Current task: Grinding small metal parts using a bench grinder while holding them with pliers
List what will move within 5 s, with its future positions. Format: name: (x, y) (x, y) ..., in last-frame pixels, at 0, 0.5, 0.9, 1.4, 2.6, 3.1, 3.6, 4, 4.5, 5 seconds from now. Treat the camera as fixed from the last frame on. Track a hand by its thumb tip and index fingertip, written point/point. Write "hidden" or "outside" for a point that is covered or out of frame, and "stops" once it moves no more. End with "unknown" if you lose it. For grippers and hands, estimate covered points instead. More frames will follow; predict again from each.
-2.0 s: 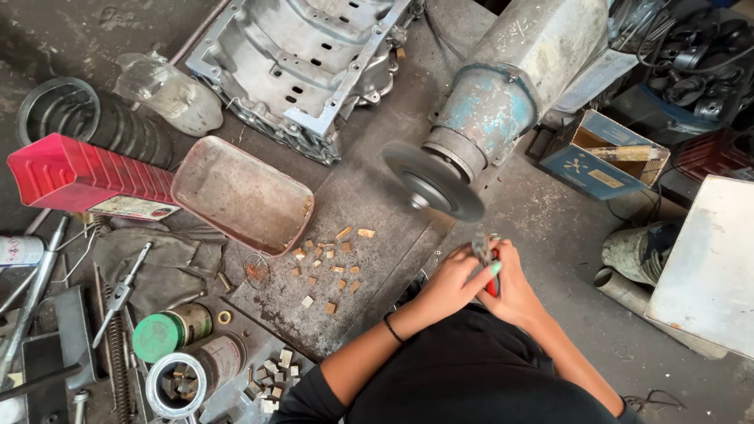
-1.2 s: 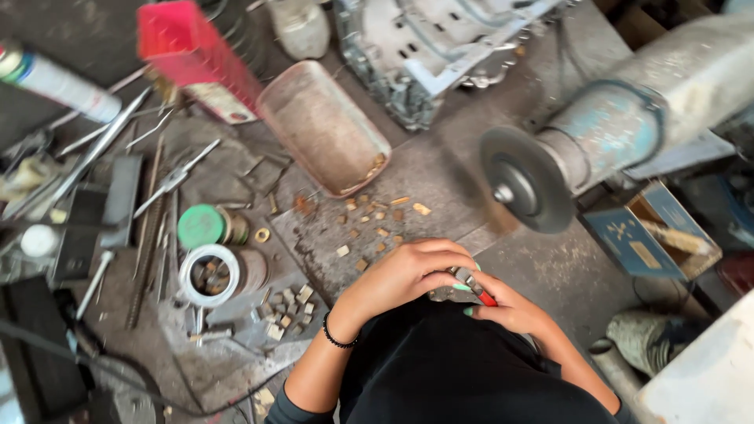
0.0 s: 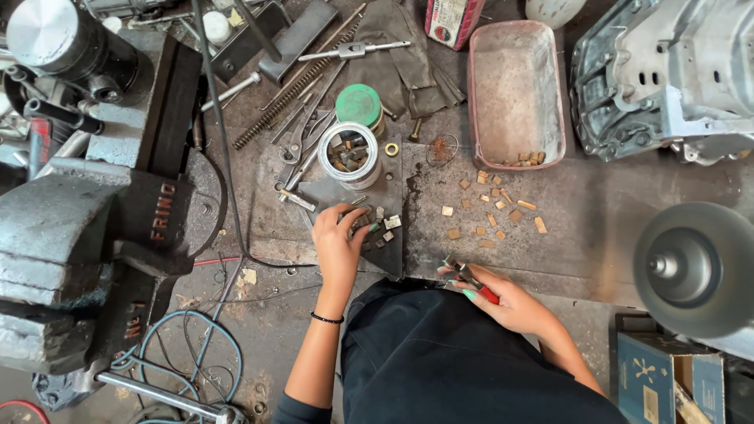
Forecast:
red-handled pliers: (471, 280) (494, 295) (499, 303) (516, 287) (525, 293) (526, 297) stops
small rusty metal block: (465, 184) (465, 184) (465, 184) (488, 190) (531, 264) (544, 270) (548, 268) (531, 274) stops
left hand: (369, 227)/(362, 213) (428, 217)/(429, 202) (456, 192)/(473, 174) (482, 203)/(493, 184) (526, 270)/(541, 261) (541, 276)/(558, 268) (547, 280)/(563, 263) (543, 288)/(558, 270) (547, 296)/(553, 273) (549, 294)/(559, 272)
right hand: (465, 293)/(449, 264) (484, 305)/(470, 275) (496, 315)/(485, 280) (505, 301)/(497, 269) (511, 301)/(505, 274) (514, 299)/(508, 281) (516, 305)/(510, 283) (521, 305)/(518, 279) (520, 305)/(516, 285) (519, 304)/(516, 288)

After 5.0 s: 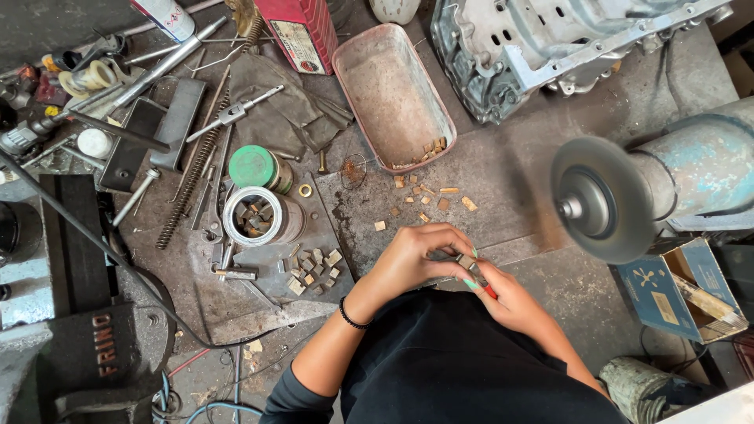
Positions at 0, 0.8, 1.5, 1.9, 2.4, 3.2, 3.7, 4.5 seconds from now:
red-handled pliers: (479, 279) (493, 285) (572, 292) (582, 288) (578, 284) (580, 290) (576, 287) (590, 290)
small rusty metal block: (465, 261) (482, 251) (585, 267) (593, 265) (585, 264) (585, 268) (582, 264) (581, 259)
left hand: (473, 280)/(473, 255) (501, 269)/(504, 243) (602, 295)/(601, 296) (601, 295)/(607, 299) (600, 294)/(608, 296) (607, 300)/(617, 300) (601, 296)/(608, 298) (636, 293)/(646, 293)
right hand: (472, 287)/(465, 273) (481, 305)/(488, 252) (549, 309)/(568, 291) (557, 307)/(582, 302) (551, 309)/(578, 304) (556, 318)/(583, 314) (550, 313)/(577, 309) (564, 318)/(609, 321)

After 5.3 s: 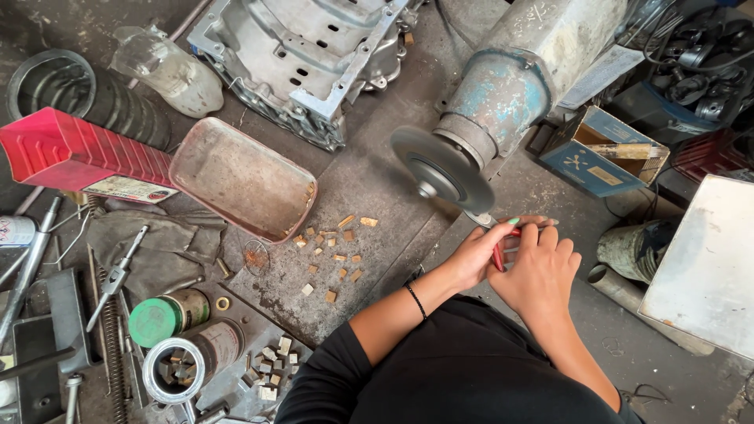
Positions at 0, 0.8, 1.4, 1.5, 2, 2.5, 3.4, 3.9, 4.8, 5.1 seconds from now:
red-handled pliers: (496, 236) (496, 242) (505, 247) (512, 257) (489, 260) (483, 259) (484, 258) (493, 257) (404, 282) (373, 302)
small rusty metal block: (477, 213) (482, 222) (503, 222) (514, 232) (491, 212) (488, 211) (490, 211) (502, 215) (371, 256) (328, 285)
left hand: (523, 219)/(532, 211) (530, 237)/(540, 229) (523, 240)/(527, 234) (539, 253)/(531, 235) (501, 249)/(484, 256) (494, 243)/(481, 257) (493, 244)/(481, 254) (510, 263)/(501, 246) (366, 273)/(371, 249) (335, 295)/(332, 273)
right hand: (494, 267)/(526, 249) (494, 279)/(520, 255) (489, 280)/(499, 251) (493, 297)/(492, 263) (482, 303)/(466, 275) (474, 297)/(459, 276) (480, 300)/(466, 275) (479, 291)/(466, 264) (410, 331)/(386, 305) (382, 337)/(348, 315)

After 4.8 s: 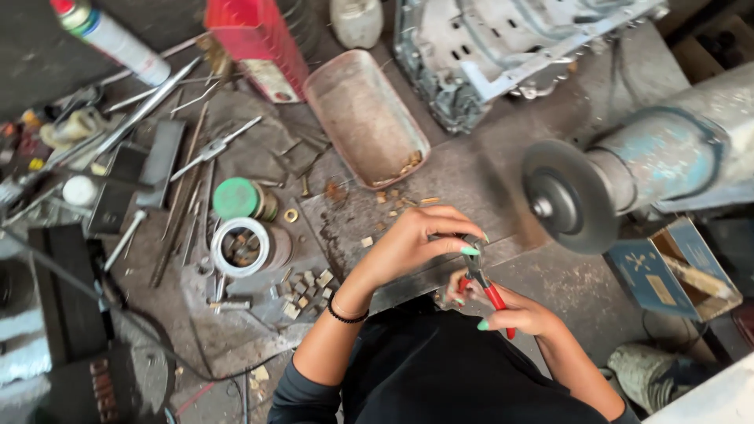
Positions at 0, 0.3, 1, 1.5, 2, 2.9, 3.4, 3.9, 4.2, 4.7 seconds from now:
red-handled pliers: (479, 280) (439, 283) (413, 284) (425, 298) (477, 309) (545, 334) (526, 306) (543, 316) (543, 317) (537, 306)
small rusty metal block: (471, 241) (427, 246) (290, 272) hidden hidden hidden hidden hidden hidden hidden
small rusty metal block: (382, 258) (382, 258) (382, 258) (382, 258) (384, 259) (488, 258) (541, 271) (555, 286) (547, 288) (535, 279)
left hand: (472, 252)/(487, 234) (429, 257)/(435, 237) (296, 278)/(287, 269) (309, 269)/(301, 259) (380, 268)/(383, 247) (483, 267)/(497, 255) (542, 275)/(562, 267) (555, 291)/(572, 289) (554, 294)/(573, 292) (549, 295)/(583, 273)
right hand: (466, 325)/(450, 292) (436, 317)/(408, 282) (413, 323)/(384, 286) (422, 333)/(396, 306) (467, 345)/(450, 301) (523, 367)/(522, 316) (508, 323)/(519, 286) (526, 322)/(521, 302) (527, 323)/(519, 310) (519, 312)/(521, 294)

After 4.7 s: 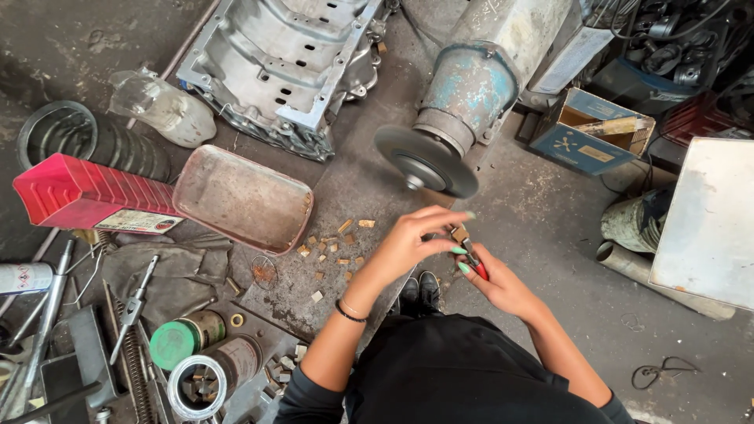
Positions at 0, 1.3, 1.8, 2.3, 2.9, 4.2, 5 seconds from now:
red-handled pliers: (471, 257) (488, 224) (488, 223) (486, 224) (486, 223) (498, 219) (495, 210)
small rusty metal block: (459, 234) (478, 196) (475, 199) (469, 204) (468, 202) (471, 203) (472, 197)
left hand: (458, 250)/(469, 216) (500, 214)/(509, 206) (500, 210)/(511, 201) (485, 222)/(493, 218) (496, 210)/(507, 208) (494, 203)/(504, 211) (490, 197)/(506, 193)
right hand: (461, 271)/(454, 255) (490, 255)/(491, 209) (492, 255)/(494, 214) (488, 257)/(493, 217) (490, 255)/(496, 219) (498, 243)/(522, 206) (497, 226)/(523, 193)

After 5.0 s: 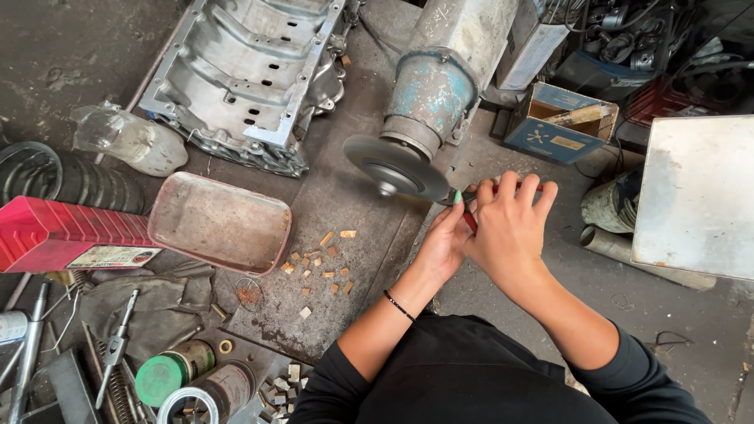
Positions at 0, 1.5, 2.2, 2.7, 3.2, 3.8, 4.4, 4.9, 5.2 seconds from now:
red-handled pliers: (469, 207) (468, 238) (452, 243) (452, 243) (458, 236) (454, 241) (451, 230) (461, 261) (458, 265)
small rusty metal block: (445, 197) (454, 197) (442, 203) (443, 203) (453, 194) (440, 204) (434, 209) (437, 259) (431, 269)
left hand: (463, 195)/(478, 189) (473, 228)/(470, 218) (452, 229)/(457, 231) (451, 228)/(457, 230) (460, 228)/(459, 228) (455, 230)/(460, 223) (458, 226)/(464, 212) (433, 256)/(430, 251) (429, 278)/(428, 261)
right hand: (472, 223)/(493, 188) (466, 277)/(451, 250) (443, 276)/(431, 249) (440, 275)/(433, 252) (449, 272)/(436, 246) (450, 280)/(442, 254) (454, 267)/(460, 233) (481, 279)/(473, 242) (482, 271)/(468, 241)

